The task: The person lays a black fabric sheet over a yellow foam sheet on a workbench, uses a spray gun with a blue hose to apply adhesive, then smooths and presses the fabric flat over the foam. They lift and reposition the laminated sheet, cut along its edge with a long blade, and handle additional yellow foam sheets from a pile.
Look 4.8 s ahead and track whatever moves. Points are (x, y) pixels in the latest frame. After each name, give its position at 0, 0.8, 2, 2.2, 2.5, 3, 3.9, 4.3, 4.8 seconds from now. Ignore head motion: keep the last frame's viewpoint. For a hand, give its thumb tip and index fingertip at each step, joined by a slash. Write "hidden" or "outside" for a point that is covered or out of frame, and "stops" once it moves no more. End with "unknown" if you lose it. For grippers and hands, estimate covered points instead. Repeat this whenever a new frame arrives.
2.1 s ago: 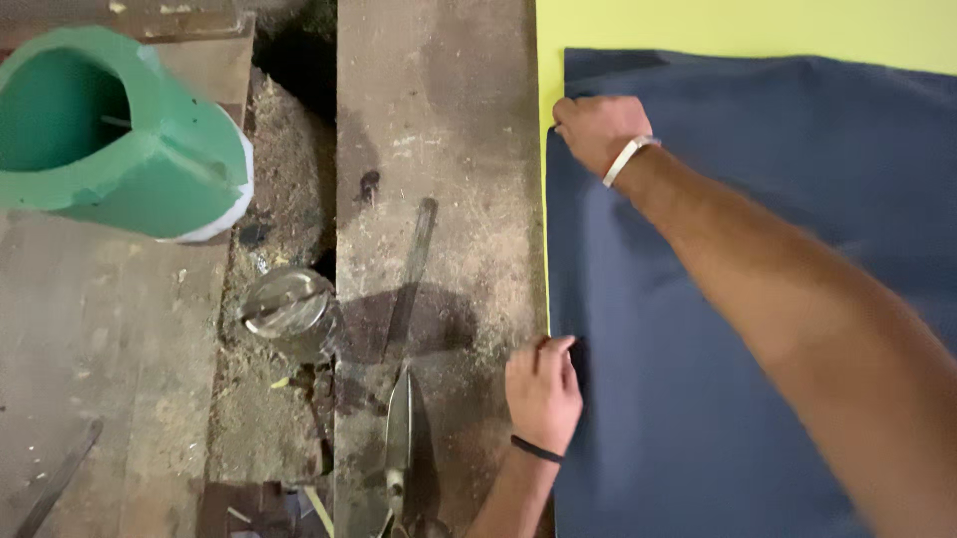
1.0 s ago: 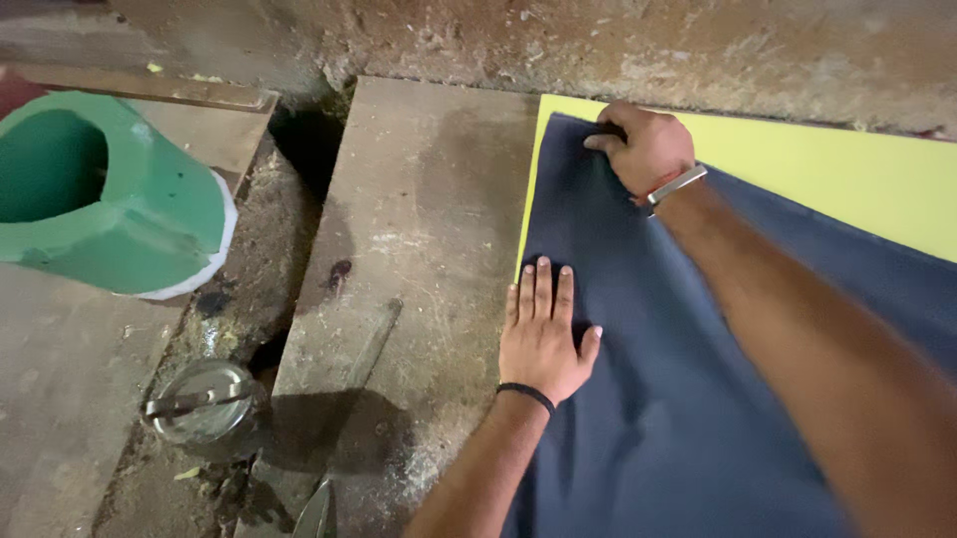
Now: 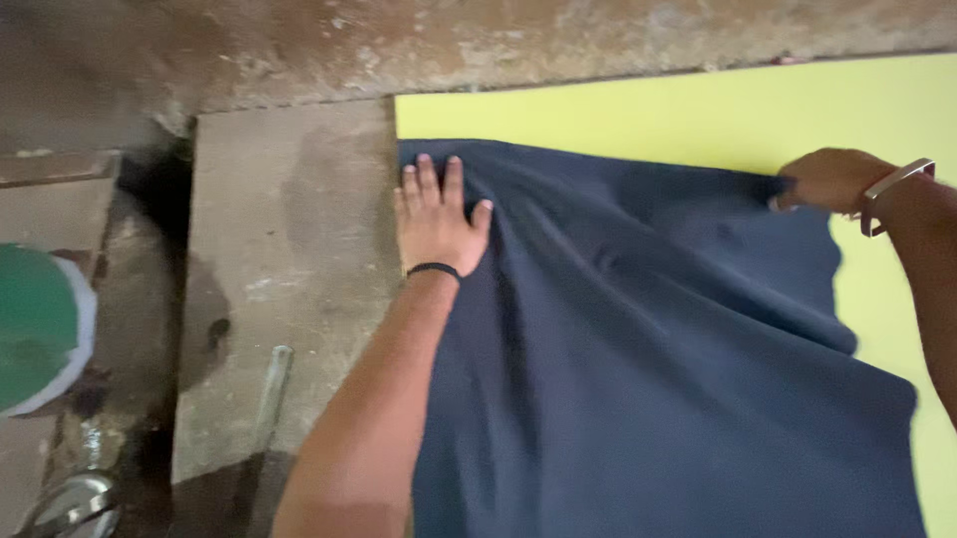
black fabric sheet: (650, 374) (636, 342) (680, 444) (674, 474) (665, 518) (677, 535) outside (673, 429) (663, 383)
left hand: (485, 203)/(450, 158) (464, 202)/(432, 160) (669, 496)/(661, 435) outside/(681, 535) outside outside outside (539, 519)/(517, 462) (553, 374)/(534, 316)
right hand: (761, 194)/(776, 186) (664, 213)/(700, 161) (714, 489)/(763, 430) outside/(830, 535) outside outside outside (630, 521)/(643, 456) (601, 425)/(630, 369)

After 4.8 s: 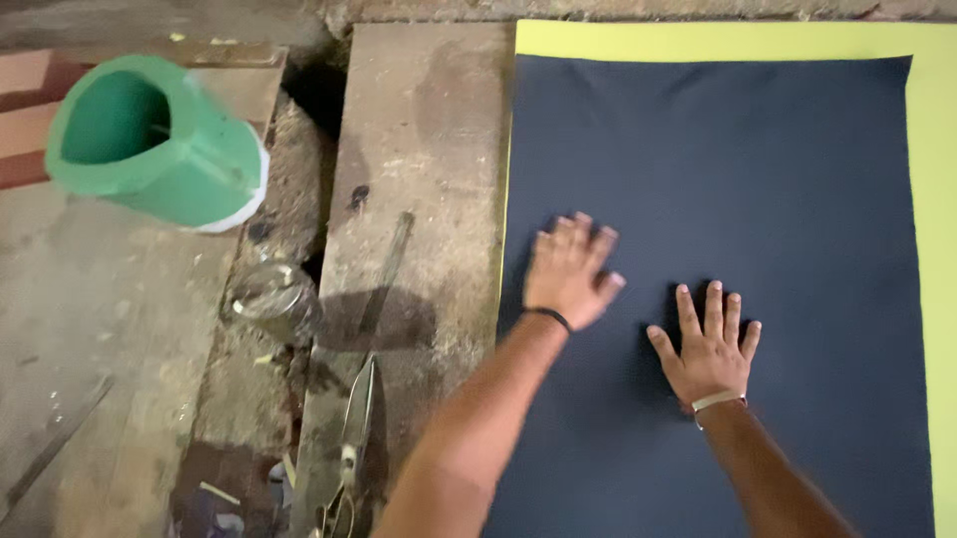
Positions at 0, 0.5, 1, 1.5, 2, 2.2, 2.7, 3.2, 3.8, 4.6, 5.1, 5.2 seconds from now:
black fabric sheet: (715, 291) (710, 273) (640, 328) stops
long metal blade: (387, 272) (387, 272) (387, 272) (401, 282) (510, 257) (653, 264) (932, 179) (908, 104) (910, 110) (895, 214) (910, 351) (912, 371)
left hand: (616, 278)/(607, 228) (561, 283)/(545, 231) (417, 332)/(388, 305) (387, 319)/(370, 291) (536, 285)/(525, 271) (660, 311)/(654, 294) (832, 240)/(817, 187) (854, 114)/(861, 70) (854, 106)/(862, 65) (831, 259)/(834, 208) (833, 424)/(834, 367) (833, 450)/(834, 392)
right hand: (651, 330)/(684, 289) (655, 320)/(689, 277) (504, 376)/(525, 315) (497, 437)/(484, 362) (562, 351)/(558, 341) (668, 346)/(656, 354) (897, 269)/(905, 251) (888, 187)/(904, 155) (891, 195)/(903, 157) (874, 315)/(885, 280) (884, 439)/(900, 404) (888, 461)/(903, 427)

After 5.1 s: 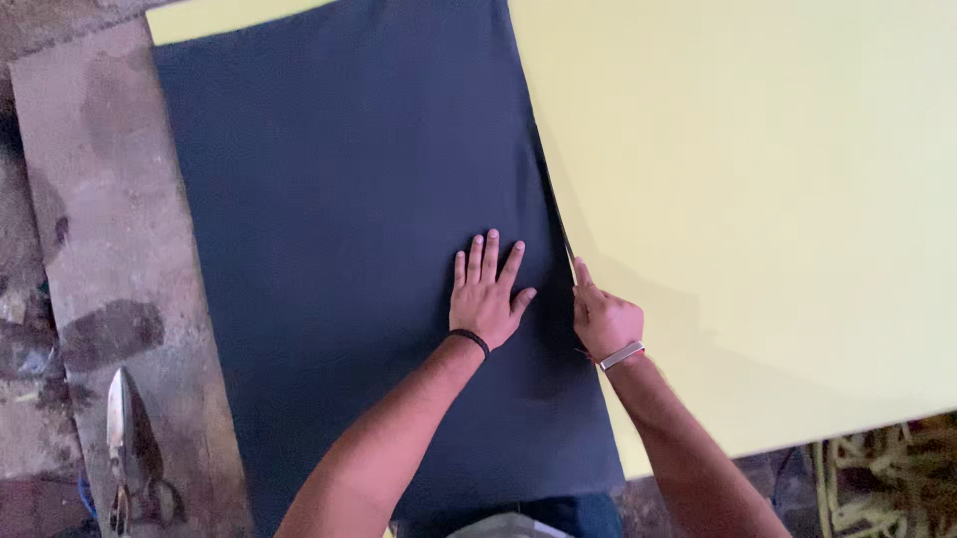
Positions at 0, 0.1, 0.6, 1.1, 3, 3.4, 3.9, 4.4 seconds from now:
black fabric sheet: (374, 269) (374, 269) (374, 269) (374, 269) (374, 269) (374, 269) (352, 247) (351, 231)
large yellow foam sheet: (748, 217) (748, 217) (748, 217) (748, 217) outside outside (907, 178) (907, 178)
smaller yellow foam panel: hidden hidden hidden hidden outside outside outside (300, 11)
long metal blade: (556, 209) (559, 224) (590, 334) (630, 500) outside outside (797, 219) (666, 255)
left hand: (532, 291)/(519, 241) (537, 313)/(525, 263) (551, 432)/(544, 381) (544, 490)/(534, 441) (826, 375)/(878, 341) (766, 371)/(788, 333) (513, 402)/(483, 409) (469, 394)/(485, 400)
right hand: (577, 290)/(578, 256) (581, 308)/(581, 276) (609, 422)/(610, 392) outside/(649, 530) outside outside (795, 316)/(789, 302) (663, 332)/(653, 338)

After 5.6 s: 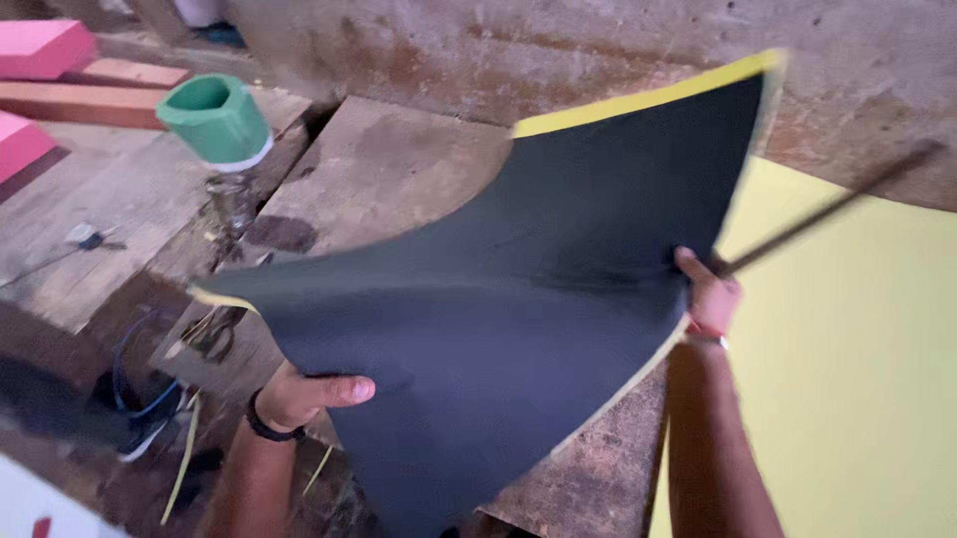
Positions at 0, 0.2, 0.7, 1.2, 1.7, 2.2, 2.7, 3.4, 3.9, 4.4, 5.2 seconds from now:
black fabric sheet: (516, 291) (513, 301) (460, 345) (451, 336) (470, 334) (458, 330) stops
smaller yellow foam panel: (643, 99) (800, 143) (685, 400) (690, 411) (675, 381) (657, 349) stops
narrow yellow foam strip: hidden hidden hidden hidden hidden hidden hidden hidden (645, 400) (645, 400) (796, 527)
long metal blade: (830, 209) (877, 385) (535, 442) (574, 488) (653, 465) (668, 355) (656, 299) (643, 376) (629, 441) outside outside
left hand: (358, 387)/(379, 349) (333, 361)/(364, 324) (288, 324)/(269, 327) (392, 367)/(380, 326) (510, 389)/(509, 346) (625, 324)/(627, 292) (638, 297)/(645, 270) (643, 304)/(651, 274) (603, 457)/(610, 408) (594, 463)/(611, 415) (507, 473)/(533, 426)
right hand: (677, 250)/(685, 247) (714, 341)/(729, 332) (470, 455)/(474, 463) outside outside/(617, 537) (647, 428)/(663, 415) (642, 361)/(652, 338) (627, 455)/(639, 430) outside/(623, 507) outside outside

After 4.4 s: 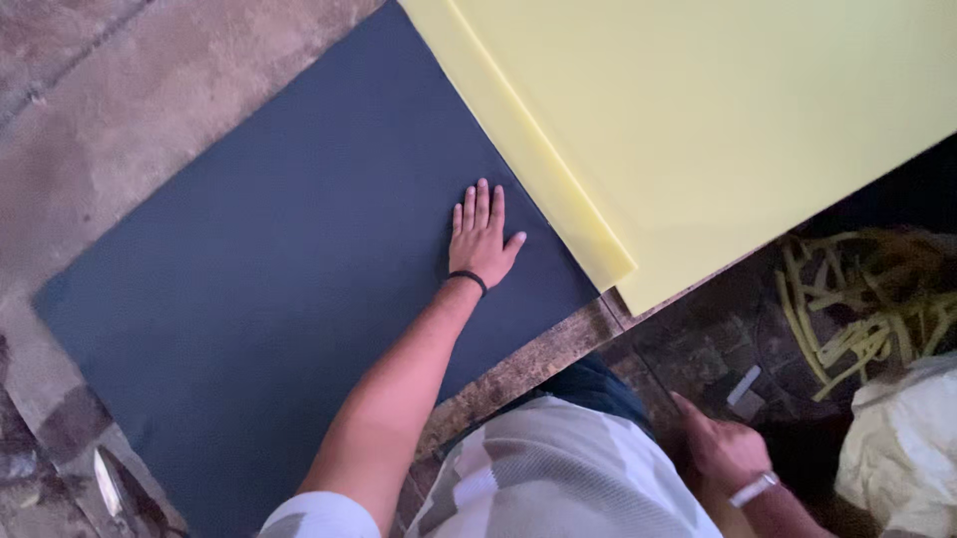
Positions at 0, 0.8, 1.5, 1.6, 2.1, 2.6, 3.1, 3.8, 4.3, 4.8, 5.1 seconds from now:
black fabric sheet: (307, 276) (307, 276) (320, 273) (315, 268) (309, 259) (353, 221) (361, 232) (373, 227) (440, 171) (406, 173) (406, 173)
narrow yellow foam strip: (516, 142) (685, 110) hidden hidden hidden hidden hidden hidden hidden hidden hidden
long metal blade: (636, 351) (699, 150) (556, 234) (478, 195) (450, 128) (467, 62) (478, 101) (478, 101) hidden hidden hidden
left hand: (520, 236)/(494, 187) (470, 316)/(451, 265) (432, 352)/(417, 308) (421, 365)/(395, 318) (424, 375)/(386, 326) (377, 358)/(344, 339) (260, 401)/(234, 382) (312, 313)/(304, 307) (478, 241)/(479, 222) (248, 409)/(242, 402) (153, 468)/(143, 470)
right hand: (694, 441)/(676, 386) (742, 264)/(739, 238) (610, 288)/(619, 279) (546, 233)/(555, 222) (525, 162)/(529, 156) (523, 132)/(529, 119) (417, 312)/(407, 276) (397, 315)/(408, 289) (578, 174)/(599, 147) (329, 285)/(324, 280) (246, 363)/(242, 357)

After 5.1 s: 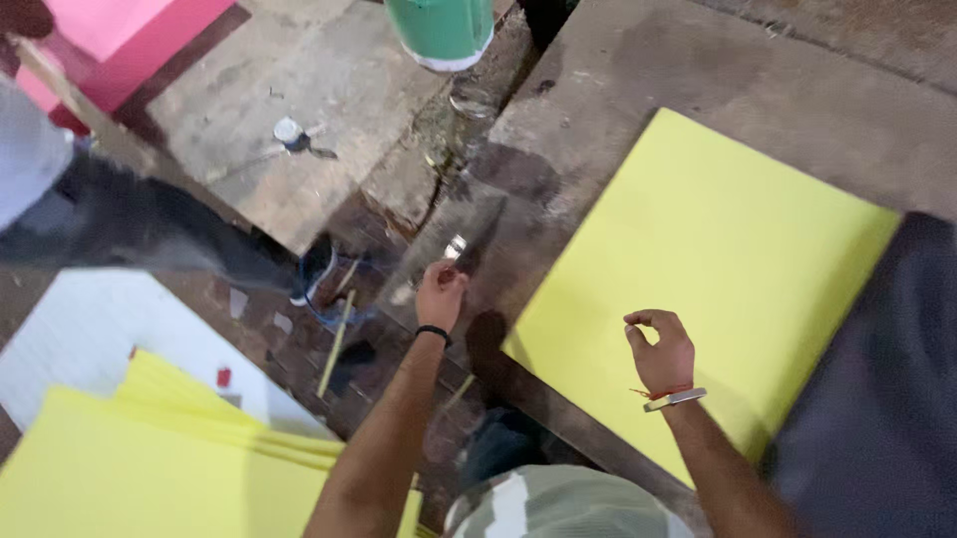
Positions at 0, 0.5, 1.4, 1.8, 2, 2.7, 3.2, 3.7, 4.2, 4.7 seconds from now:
metal spray gun: (467, 120) (478, 148) (443, 134) (665, 202) (878, 209) outside outside (824, 175) (684, 297) (834, 440)
blue air hose: (317, 299) (317, 299) (426, 371) (507, 423) (606, 407) (665, 457) (638, 425) (596, 425) (559, 467) (640, 529)
left hand: (465, 272)/(452, 261) (481, 196)/(456, 203) (475, 199)/(457, 224) (609, 317)/(590, 276) (630, 422)/(626, 416) (636, 455)/(624, 447) (623, 431)/(604, 431) (570, 429)/(546, 421) (558, 478)/(538, 449) (632, 531)/(603, 507)
right hand: (628, 327)/(629, 321) (563, 315)/(566, 312) (433, 258)/(483, 213) (621, 266)/(644, 259) (770, 260)/(775, 253) (887, 305)/(893, 307) (867, 237)/(877, 240) (750, 240)/(759, 238) (667, 354)/(669, 345) (812, 496)/(810, 483)

